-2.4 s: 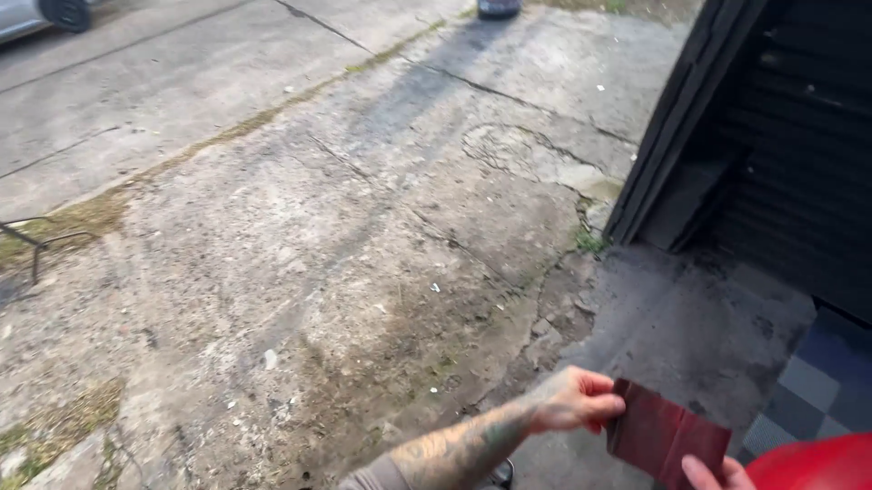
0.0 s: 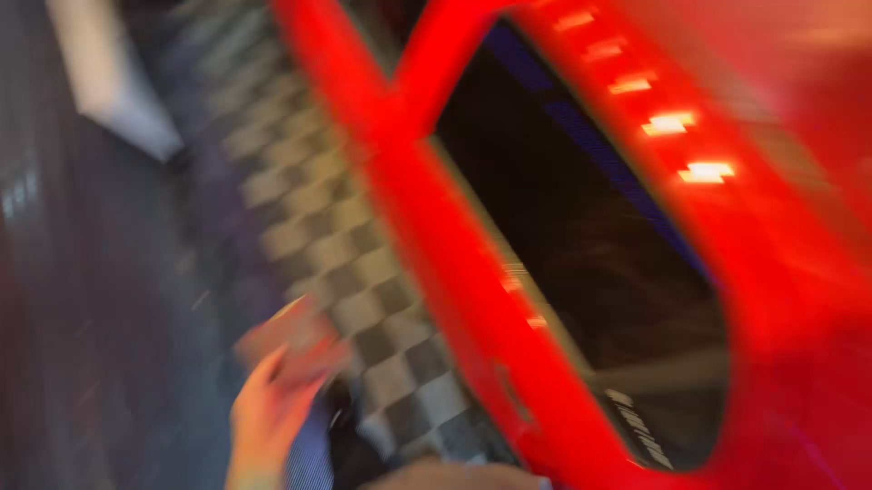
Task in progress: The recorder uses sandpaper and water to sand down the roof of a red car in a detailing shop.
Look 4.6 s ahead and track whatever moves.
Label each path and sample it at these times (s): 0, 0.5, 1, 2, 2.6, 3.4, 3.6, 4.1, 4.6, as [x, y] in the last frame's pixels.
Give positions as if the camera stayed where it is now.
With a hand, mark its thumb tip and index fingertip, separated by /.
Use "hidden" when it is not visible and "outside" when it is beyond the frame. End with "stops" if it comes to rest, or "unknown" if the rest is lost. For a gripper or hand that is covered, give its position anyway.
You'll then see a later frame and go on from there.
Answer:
reddish-brown sandpaper sheet: [294, 346] [366, 311] [340, 296] [303, 275] [311, 264] [288, 276] [251, 283] [253, 275] [300, 285]
orange-labelled grinding disc: hidden hidden [419, 298] [333, 293] [331, 299] [324, 335] [325, 334] [286, 281] [309, 308]
left hand: [276, 362]/[295, 352] [363, 319]/[372, 295] [320, 277]/[350, 255] [279, 259]/[329, 249] [310, 257]/[318, 251] [277, 266]/[283, 251] [227, 248]/[236, 257] [254, 242]/[262, 247] [296, 264]/[320, 242]
right hand: [745, 172]/[771, 155] [484, 334]/[500, 256] [409, 317]/[420, 274] [329, 330]/[325, 270] [330, 318]/[338, 274] [327, 374]/[316, 304] [327, 348]/[327, 305] [272, 322]/[286, 266] [281, 337]/[307, 272]

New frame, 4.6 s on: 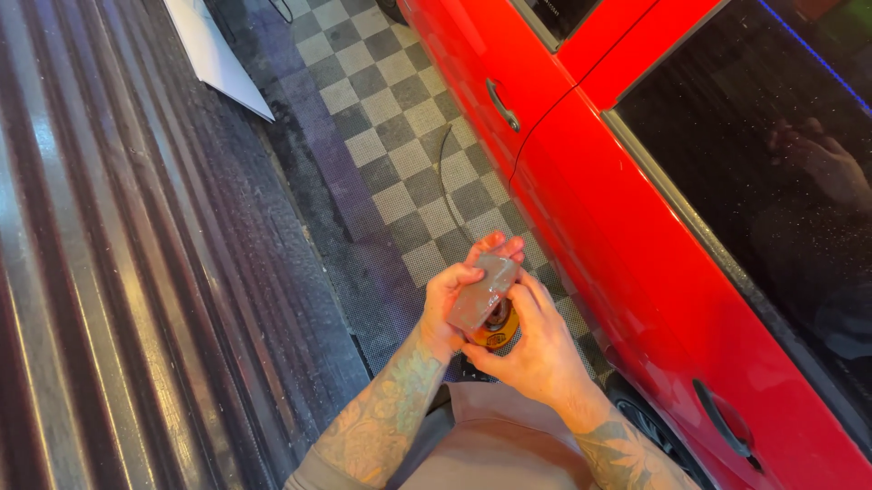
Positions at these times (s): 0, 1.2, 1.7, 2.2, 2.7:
reddish-brown sandpaper sheet: [482, 293] [410, 310] [438, 327] [469, 317] [498, 351]
orange-labelled grinding disc: [496, 320] [424, 313] [424, 316] [479, 319] [497, 357]
left hand: [473, 268]/[494, 241] [404, 292]/[433, 285] [402, 291]/[425, 297] [467, 316]/[481, 308] [499, 344]/[505, 318]
right hand: [469, 351]/[496, 281] [503, 344]/[472, 307] [504, 345]/[473, 309] [495, 328]/[497, 316] [512, 356]/[515, 342]

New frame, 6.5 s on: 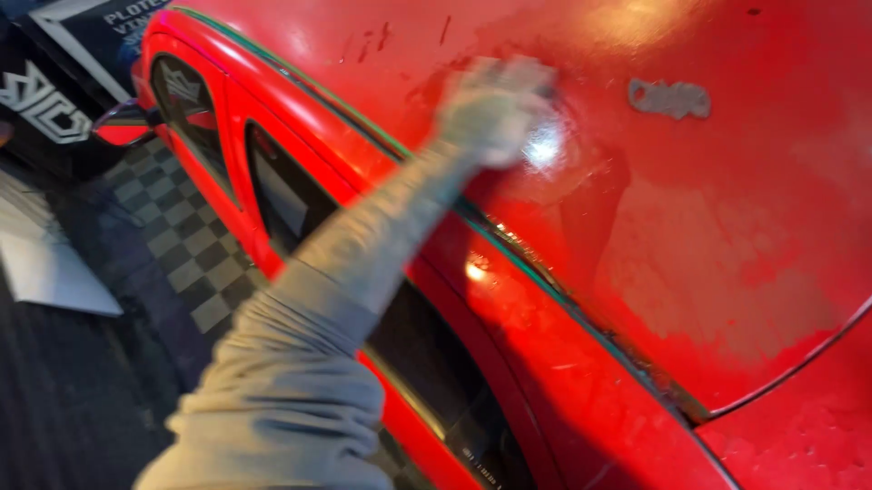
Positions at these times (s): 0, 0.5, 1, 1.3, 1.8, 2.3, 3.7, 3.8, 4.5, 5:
reddish-brown sandpaper sheet: [518, 112] [521, 109] [555, 162] [619, 236] [767, 226] [650, 143] [688, 225] [709, 272] [678, 223] [624, 156]
left hand: [540, 153]/[556, 111] [527, 120]/[539, 82] [546, 110]/[549, 75] [642, 264]/[675, 213] [750, 290]/[814, 258] [722, 240]/[752, 198] [705, 260]/[719, 215] [736, 296]/[760, 248] [646, 206]/[644, 167] [636, 168]/[635, 134]

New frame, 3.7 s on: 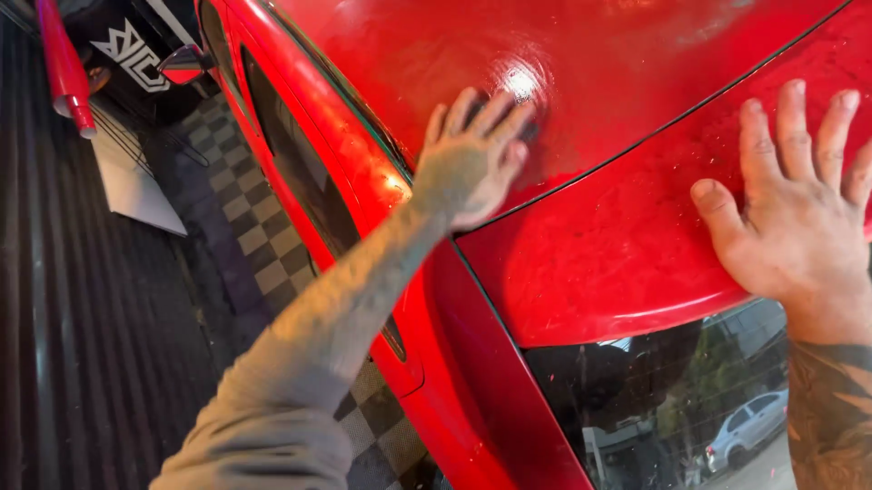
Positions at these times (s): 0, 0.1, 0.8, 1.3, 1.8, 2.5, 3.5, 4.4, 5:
reddish-brown sandpaper sheet: [497, 131] [506, 166] [512, 137] [464, 82] [444, 106] hidden [546, 125] [561, 107] [583, 81]
left hand: [514, 160]/[524, 119] [528, 184]/[543, 139] [479, 124]/[478, 89] [470, 90]/[475, 61] [493, 153]/[500, 117] [527, 136]/[539, 92] [562, 131]/[585, 87] [576, 106]/[595, 68] [592, 88]/[611, 51]
right hand: [689, 187]/[744, 107] [685, 187]/[739, 107] [730, 183]/[780, 96] [722, 168]/[783, 96] [725, 172]/[797, 96] [741, 174]/[817, 95] [750, 184]/[832, 94] [739, 187]/[827, 93] [736, 185]/[825, 87]

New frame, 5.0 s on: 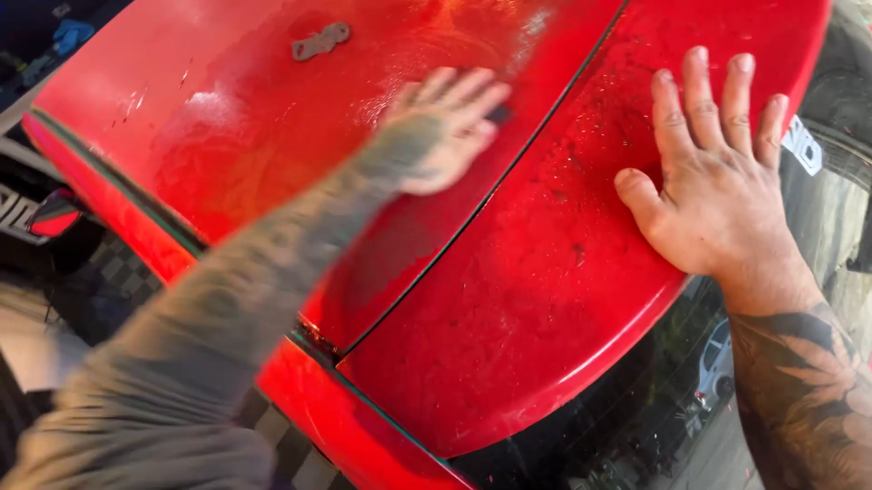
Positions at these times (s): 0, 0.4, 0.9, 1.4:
reddish-brown sandpaper sheet: [474, 112] [470, 141] [482, 158] [493, 165]
left hand: [483, 117]/[492, 80] [501, 155]/[515, 106] [508, 173]/[526, 128] [524, 172]/[543, 125]
right hand: [620, 180]/[665, 79] [626, 181]/[673, 80] [634, 186]/[679, 80] [636, 190]/[678, 87]

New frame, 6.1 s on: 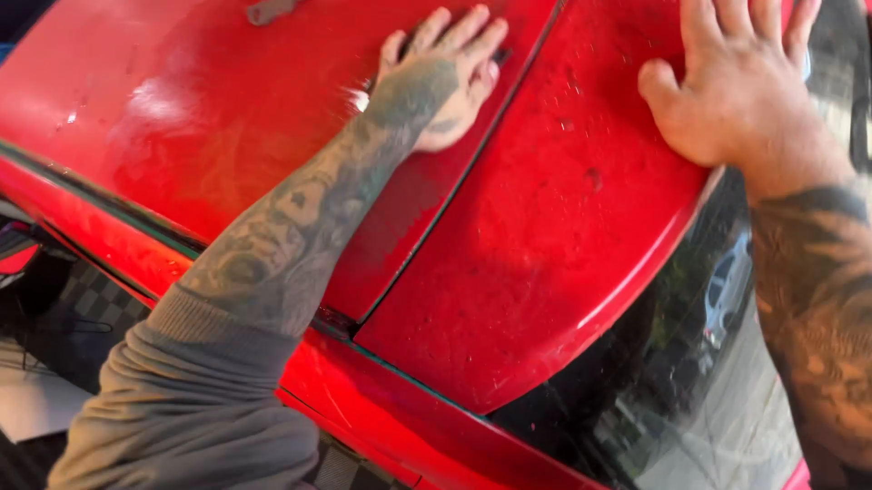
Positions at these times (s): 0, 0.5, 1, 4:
reddish-brown sandpaper sheet: [456, 57] [446, 60] [444, 68] [250, 36]
left hand: [480, 89]/[491, 38] [480, 95]/[491, 42] [471, 98]/[479, 47] [293, 41]/outside
right hand: [653, 63]/outside [660, 58]/outside [644, 67]/outside [691, 68]/[681, 50]

